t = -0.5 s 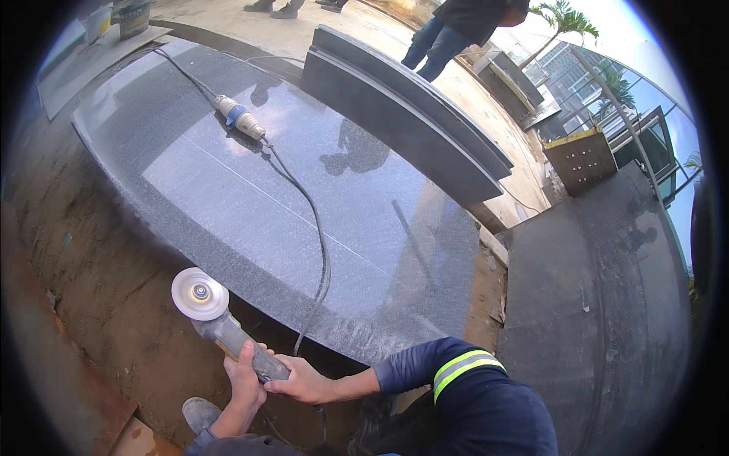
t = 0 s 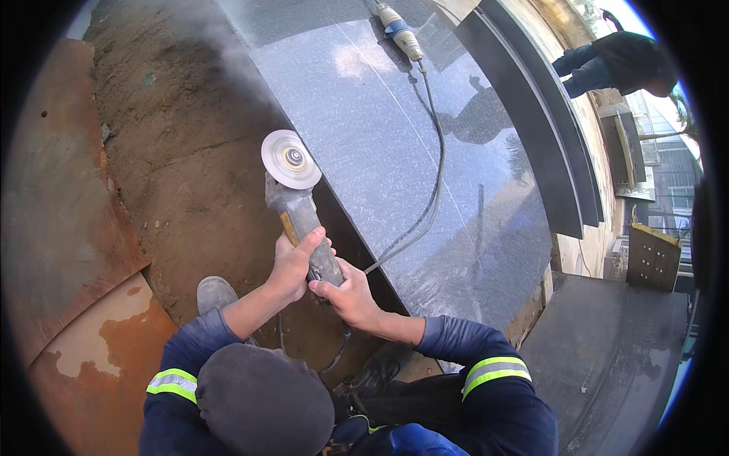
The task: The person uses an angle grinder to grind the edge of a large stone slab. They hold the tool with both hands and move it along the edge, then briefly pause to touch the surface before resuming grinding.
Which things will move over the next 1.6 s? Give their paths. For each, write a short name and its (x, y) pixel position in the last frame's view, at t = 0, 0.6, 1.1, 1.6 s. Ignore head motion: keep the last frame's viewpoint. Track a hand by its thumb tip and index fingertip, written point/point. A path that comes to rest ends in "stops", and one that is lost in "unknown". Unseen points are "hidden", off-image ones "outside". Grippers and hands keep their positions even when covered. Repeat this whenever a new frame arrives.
gray angle grinder with disc: (298, 209) (298, 197) (306, 228) (308, 222)
left hand: (319, 229)/(316, 229) (319, 215)/(316, 217) (327, 251)/(324, 249) (328, 245)/(324, 241)
right hand: (311, 285)/(315, 274) (310, 271)/(312, 261) (320, 305)/(323, 288) (321, 297)/(323, 283)

